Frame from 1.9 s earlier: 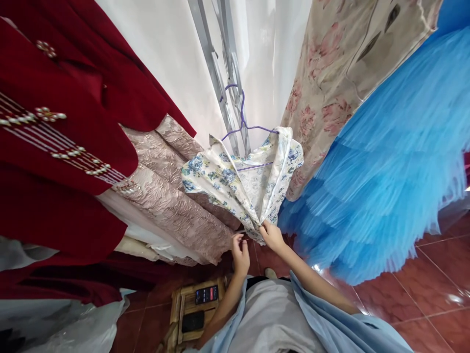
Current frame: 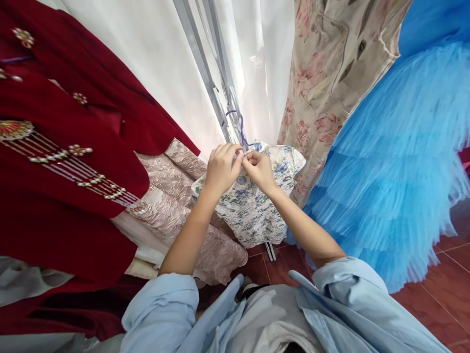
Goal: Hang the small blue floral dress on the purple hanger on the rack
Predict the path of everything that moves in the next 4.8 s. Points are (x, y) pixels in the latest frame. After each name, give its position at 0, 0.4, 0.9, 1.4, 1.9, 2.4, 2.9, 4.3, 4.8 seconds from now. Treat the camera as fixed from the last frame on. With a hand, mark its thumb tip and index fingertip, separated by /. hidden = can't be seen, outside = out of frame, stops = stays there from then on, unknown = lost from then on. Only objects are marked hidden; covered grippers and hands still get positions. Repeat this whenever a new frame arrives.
small blue floral dress: (253, 201) (254, 204) (257, 199) (252, 206) (272, 250) (281, 234) (247, 220) (204, 273) (239, 229)
left hand: (241, 156)/(244, 152) (251, 159)/(250, 164) (229, 145)/(226, 151) unknown
right hand: (239, 157)/(243, 165) (249, 165)/(254, 173) (263, 221)/(267, 225) (252, 229)/(252, 220) (270, 231)/(278, 235) (307, 177)/(309, 182) (268, 165)/(265, 168) (339, 277)/(301, 270) (294, 288)/(282, 284)

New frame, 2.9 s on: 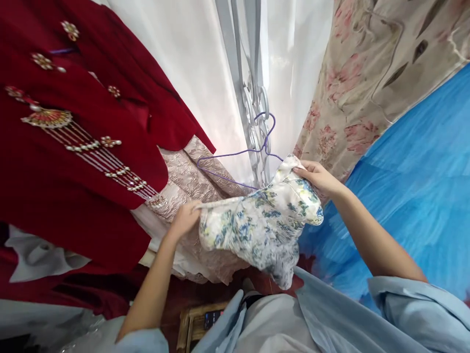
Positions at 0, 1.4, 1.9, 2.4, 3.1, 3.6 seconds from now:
small blue floral dress: (263, 226) (219, 277) (252, 233) (263, 218) (262, 215) (260, 206)
right hand: (292, 171)/(286, 173) (369, 304)/(322, 289) (309, 304)/(294, 297) (284, 269)/(281, 256) (272, 246)/(278, 251) (268, 234)/(279, 247)

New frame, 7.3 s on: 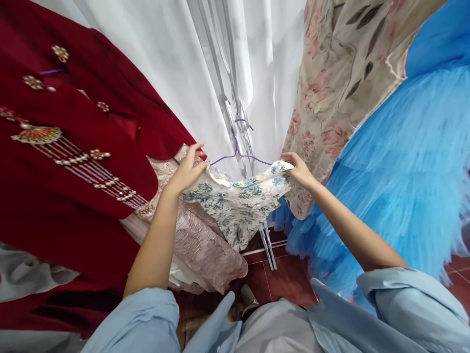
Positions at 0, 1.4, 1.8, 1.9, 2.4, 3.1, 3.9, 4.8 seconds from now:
small blue floral dress: (239, 203) hidden (248, 214) (252, 213) (252, 217) (252, 205) (258, 216) (274, 228)
purple wire hanger: (239, 165) hidden (250, 169) stops
right hand: (281, 167)/(281, 162) (283, 325)/(263, 315) (271, 248)/(268, 240) (266, 243)/(264, 237) (261, 240)/(266, 245) (249, 169)/(247, 175) (253, 184)/(253, 195) (249, 239)/(249, 233)

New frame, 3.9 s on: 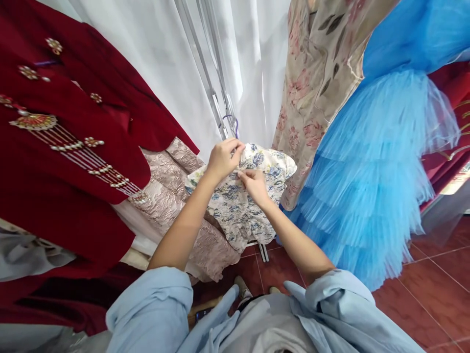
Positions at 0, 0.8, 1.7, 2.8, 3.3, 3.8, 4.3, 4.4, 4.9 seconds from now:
small blue floral dress: (242, 201) (259, 213) (261, 215) (246, 196) (251, 197) (250, 193) (256, 235) (259, 223) (251, 224)
purple wire hanger: (237, 139) (237, 139) (237, 139) (237, 139) (242, 157) (256, 144) (244, 193) (246, 209) (234, 185)
left hand: (241, 147)/(243, 154) (221, 182)/(228, 192) (227, 234)/(229, 238) (201, 168)/(201, 171) unknown
right hand: (239, 173)/(239, 183) (236, 224)/(236, 219) (268, 153)/(268, 157) (282, 157)/(278, 160) (280, 155)/(278, 158) (296, 149)/(296, 155) (259, 250)/(258, 253) (245, 274)/(245, 274) (297, 209)/(306, 190)

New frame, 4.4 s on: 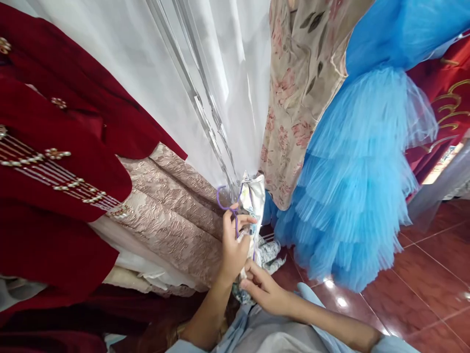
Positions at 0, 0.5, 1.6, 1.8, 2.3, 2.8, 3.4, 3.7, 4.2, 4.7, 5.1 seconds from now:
small blue floral dress: (253, 230) (245, 231) (241, 200) (237, 197) (237, 196) (234, 200) (230, 205) (232, 207) (237, 189) (230, 202) (248, 243)
purple wire hanger: (236, 221) (223, 193) (215, 159) stops
left hand: (250, 233)/(236, 206) (208, 193)/(212, 184) (206, 167)/(203, 162) (217, 207)/(219, 203) (243, 227)/(242, 221) (252, 234)/(251, 239) (241, 236)/(242, 239) (213, 165)/(216, 160) (223, 151)/(222, 155) (151, 180)/(168, 188) (226, 218)/(239, 223)
right hand: (241, 288)/(242, 287) (291, 211)/(299, 192) (255, 212)/(255, 209) (246, 209)/(248, 209) (245, 218)/(247, 224) (246, 206)/(251, 208) (226, 153)/(228, 160) (223, 166)/(224, 171) (237, 201)/(238, 206) (231, 230)/(233, 226) (235, 249)/(243, 250)

